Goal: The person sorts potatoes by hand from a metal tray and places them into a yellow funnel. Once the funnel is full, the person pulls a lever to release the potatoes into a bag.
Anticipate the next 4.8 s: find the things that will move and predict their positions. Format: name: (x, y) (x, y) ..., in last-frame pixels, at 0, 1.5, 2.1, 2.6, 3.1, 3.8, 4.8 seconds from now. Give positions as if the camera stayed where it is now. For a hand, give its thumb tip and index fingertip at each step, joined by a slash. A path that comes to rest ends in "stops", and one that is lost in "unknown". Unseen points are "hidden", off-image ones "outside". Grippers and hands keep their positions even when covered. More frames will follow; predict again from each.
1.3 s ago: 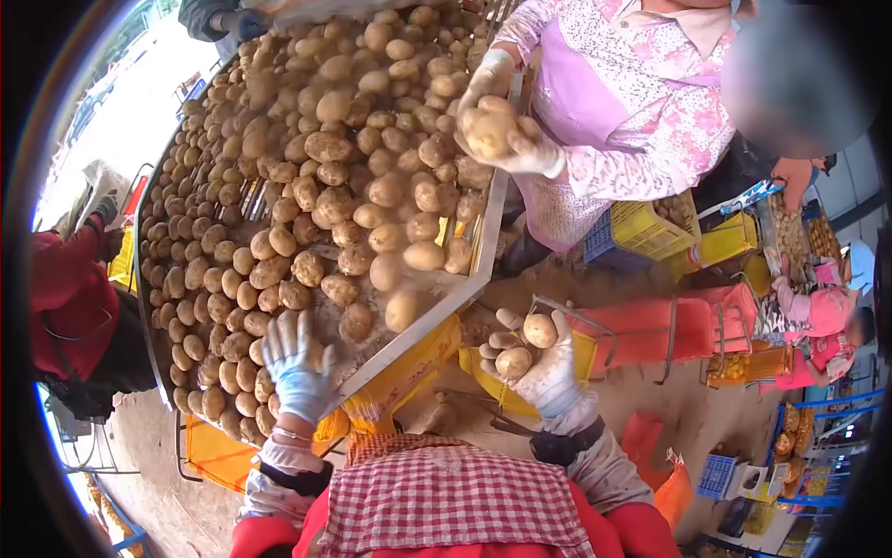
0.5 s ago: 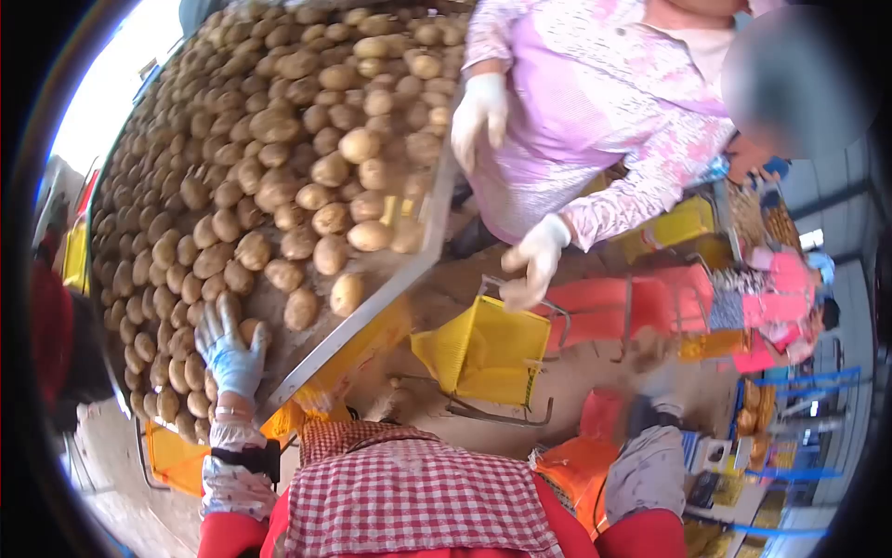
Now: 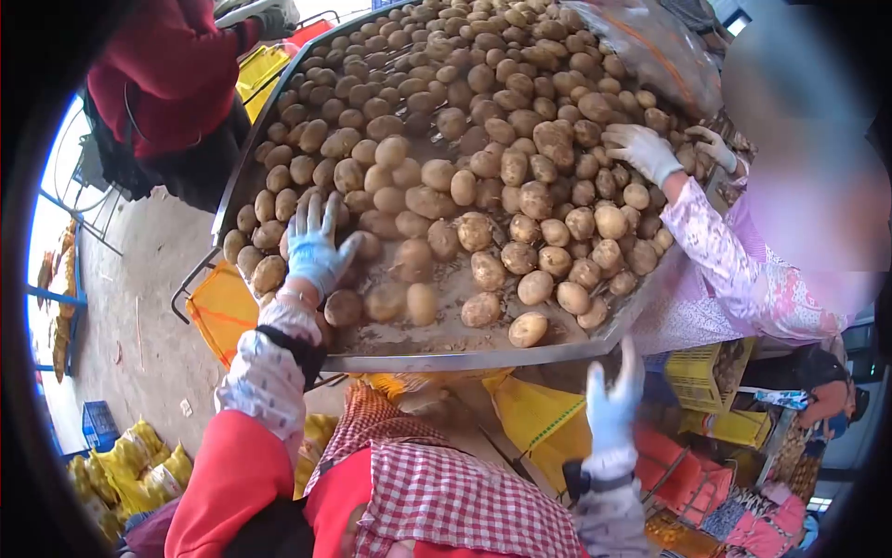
left hand: (355, 236)/(334, 194) (334, 296)/(318, 245) (379, 279)/(368, 227) (355, 329)/(359, 280) (502, 189)/(523, 150) (503, 134)/(503, 112) (386, 154)/(388, 142)
right hand: (594, 370)/(625, 340) (522, 194)/(539, 172) (449, 235)/(469, 194) (446, 317)/(459, 268) (521, 298)/(557, 275) (525, 298)/(549, 283) (530, 299)/(544, 290)

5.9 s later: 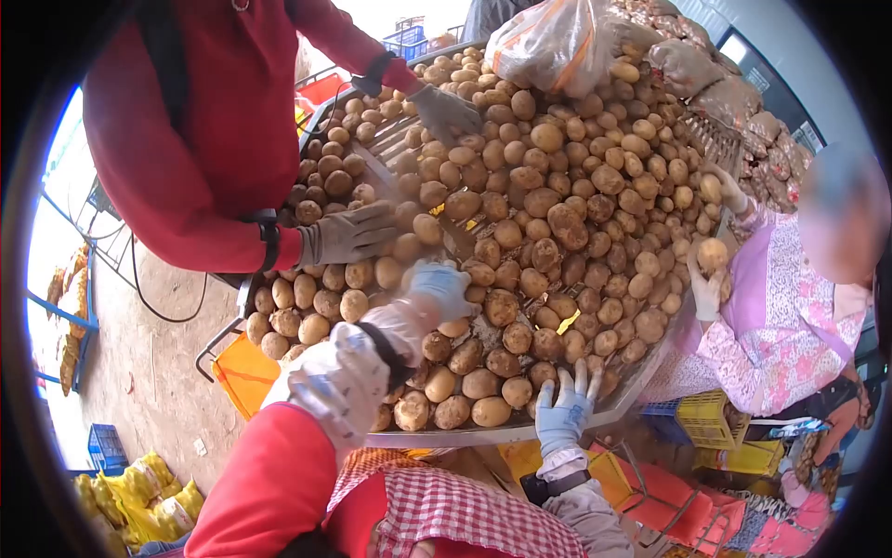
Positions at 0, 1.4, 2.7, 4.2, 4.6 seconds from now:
left hand: (473, 313)/(460, 290) (422, 344)/(407, 298) (372, 406)/(352, 356) (401, 401)/(389, 355) (399, 393)/(386, 349)
right hand: (547, 385)/(560, 374) (628, 426)/(602, 430) (491, 413)/(498, 394) (553, 351)/(510, 352) (462, 391)/(471, 358)

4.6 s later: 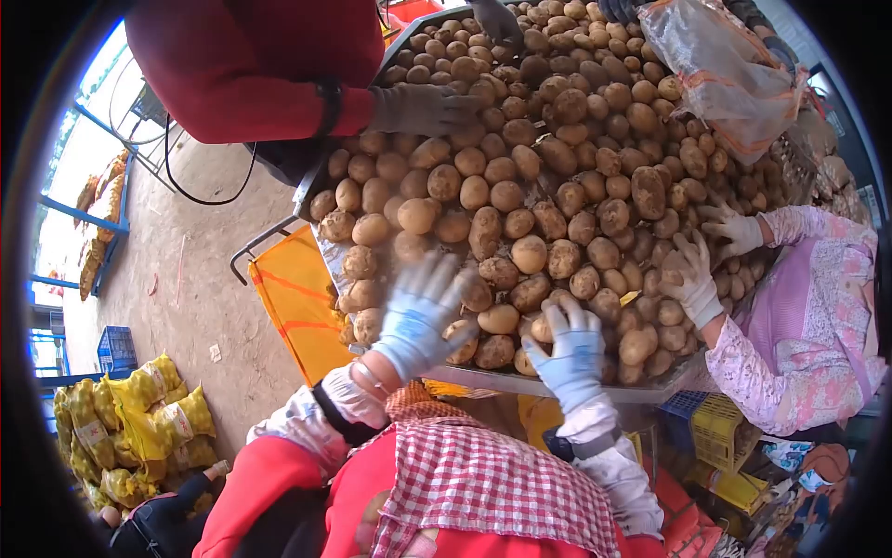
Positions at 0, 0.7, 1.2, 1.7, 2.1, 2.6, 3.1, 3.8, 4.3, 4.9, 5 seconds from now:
small brown potato: hidden (632, 374) (641, 356) (625, 388) (608, 415) (604, 428) (595, 430) (634, 493) (626, 526) (600, 523) (630, 525)
round tan potato: hidden (566, 349) (566, 349) (589, 366) (632, 374) (634, 396) (637, 405) (686, 480) (674, 521) hidden hidden
oval yellowish potato: (531, 360) (531, 360) (531, 360) (531, 360) (531, 360) (568, 364) (602, 368) (655, 468) (649, 506) hidden hidden
left hand: (467, 323)/(466, 271) (463, 341)/(476, 296) (502, 351)/(513, 306) (453, 306)/(448, 282) (485, 338)/(498, 303) (530, 364)/(555, 328) (578, 354)/(602, 349) (501, 344)/(517, 303) (502, 336)/(517, 296) (529, 314)/(561, 278) (519, 306)/(554, 271)
right hand: (533, 333)/(553, 300) (654, 363)/(631, 349) (658, 338)/(654, 326) (561, 379)/(605, 354) (630, 398)/(603, 357) (651, 397)/(611, 378) (653, 396)/(605, 371) (684, 484)/(661, 448) (668, 527)/(659, 490) (629, 521)/(616, 501) (657, 533)/(653, 506)

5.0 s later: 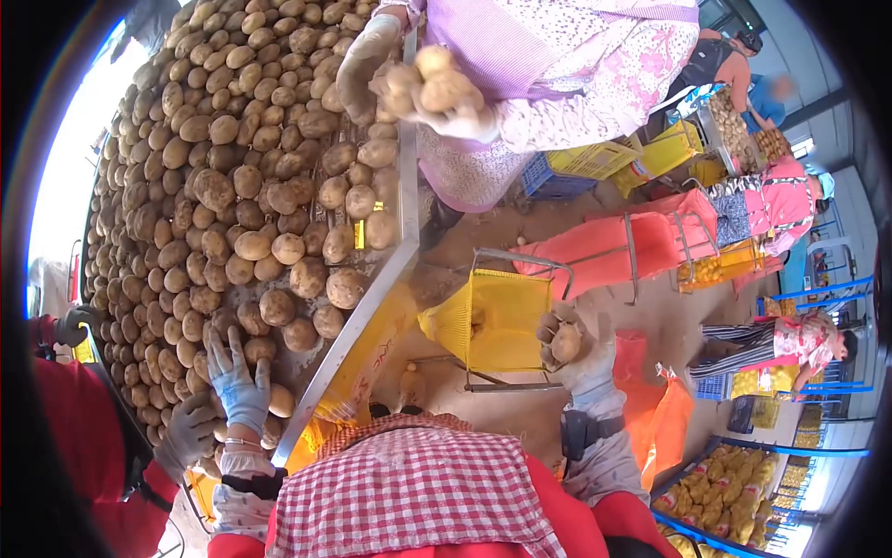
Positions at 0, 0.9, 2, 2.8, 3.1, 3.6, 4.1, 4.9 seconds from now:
small brown potato: (566, 343) (642, 268) hidden hidden hidden hidden hidden hidden
smooth tan potato: hidden hidden (218, 467) (218, 467) (218, 467) (242, 463) (194, 424) (250, 371)
left hand: (258, 361)/(229, 324) (255, 369)/(223, 333) (253, 447)/(210, 435) (227, 456)/(194, 437) (234, 450)/(196, 432) (267, 459)/(249, 449) (189, 422)/(185, 389) (177, 410)/(161, 398)
right hand: (605, 312)/(561, 304) (659, 261)/(645, 249) (284, 374)/(288, 364) (261, 391)/(229, 362) (263, 398)/(232, 377) (242, 397)/(233, 392) (199, 371)/(210, 375) (258, 378)/(254, 355)

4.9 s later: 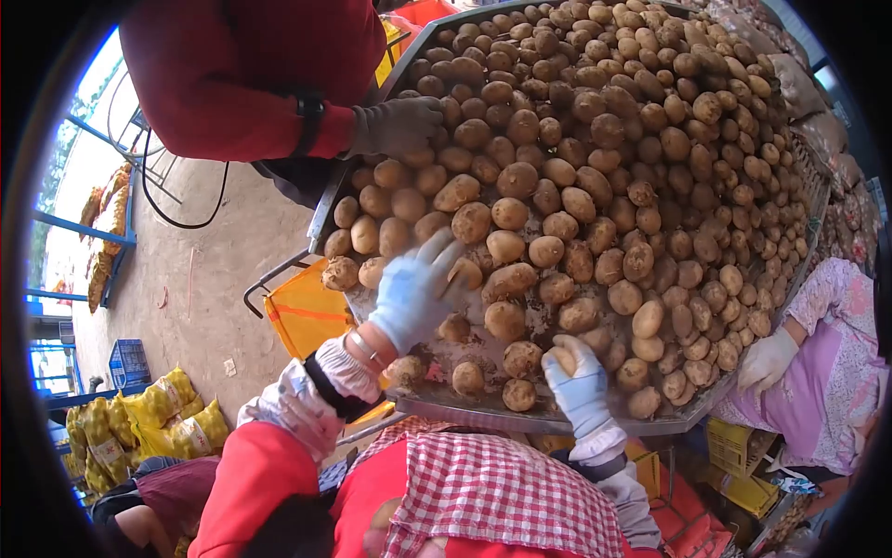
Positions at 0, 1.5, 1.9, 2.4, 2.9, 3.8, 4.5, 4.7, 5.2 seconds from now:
smooth tan potato: (562, 360) (597, 374) (605, 363) hidden hidden (620, 405) (628, 472) stops
long tan potato: (510, 282) (556, 273) (588, 320) (616, 341) (598, 337) (631, 357) (632, 422) (644, 429) (637, 418)
blemished round potato: hidden hidden hidden hidden hidden (611, 365) (621, 429) (630, 431) (635, 430)
left hand: (464, 277)/(462, 244) (550, 270)/(552, 240) (456, 292)/(452, 256) (525, 347)/(548, 304) (532, 161)/(532, 127) (629, 334)/(632, 322) (638, 381)/(639, 400) (652, 434)/(661, 402) (653, 405)/(651, 421)
right hand: (543, 359)/(556, 338) (631, 338)/(589, 319) (592, 335)/(619, 294) (606, 346)/(641, 319) (587, 330)/(621, 306) (674, 372)/(631, 348) (673, 442)/(642, 419) (676, 447)/(658, 424) (676, 442)/(640, 415)

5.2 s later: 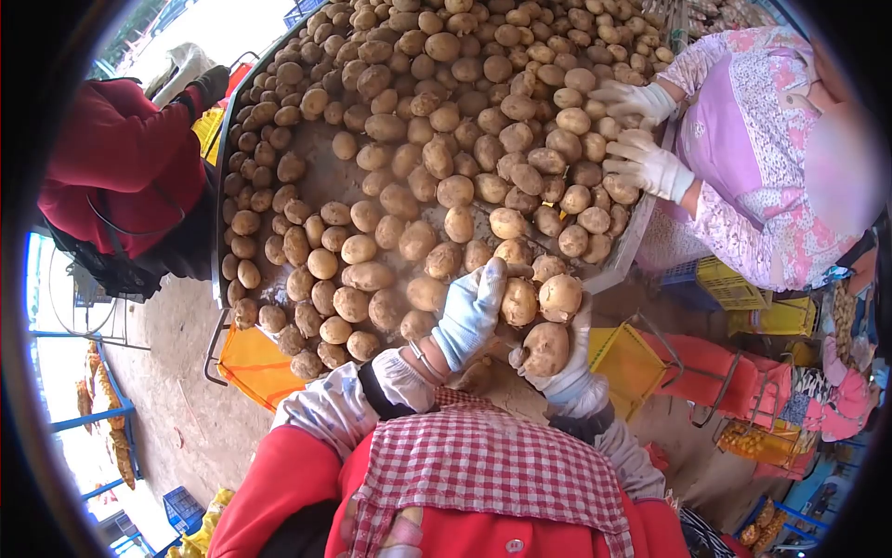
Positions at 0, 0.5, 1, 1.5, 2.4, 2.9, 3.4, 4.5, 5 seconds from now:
smooth tan potato: (545, 349) (566, 322) (642, 409) hidden hidden hidden hidden hidden hidden
long tan potato: (560, 297) (589, 274) (646, 375) hidden hidden hidden hidden hidden hidden
blemished round potato: (519, 301) (548, 268) (623, 375) hidden hidden hidden hidden hidden hidden
pale round potato: hidden hidden hidden (580, 310) (550, 309) hidden hidden hidden hidden
oblong brown potato: hidden hidden hidden hidden hidden hidden hidden (417, 304) (422, 252)
left hand: (502, 262)/(527, 282) (500, 287)/(516, 291) (435, 299)/(433, 256) (591, 337)/(584, 298) (531, 336)/(534, 280) (357, 323)/(324, 284) (338, 330)/(316, 286) (349, 290)/(335, 257) (303, 280)/(295, 259)
right hand: (591, 293)/(526, 286) (627, 281)/(570, 263) (673, 375)/(641, 374) (613, 280)/(588, 261) (566, 276)/(549, 275) (654, 350)/(660, 336) (432, 308)/(429, 262) (410, 303)/(401, 277) (432, 220)/(403, 241)

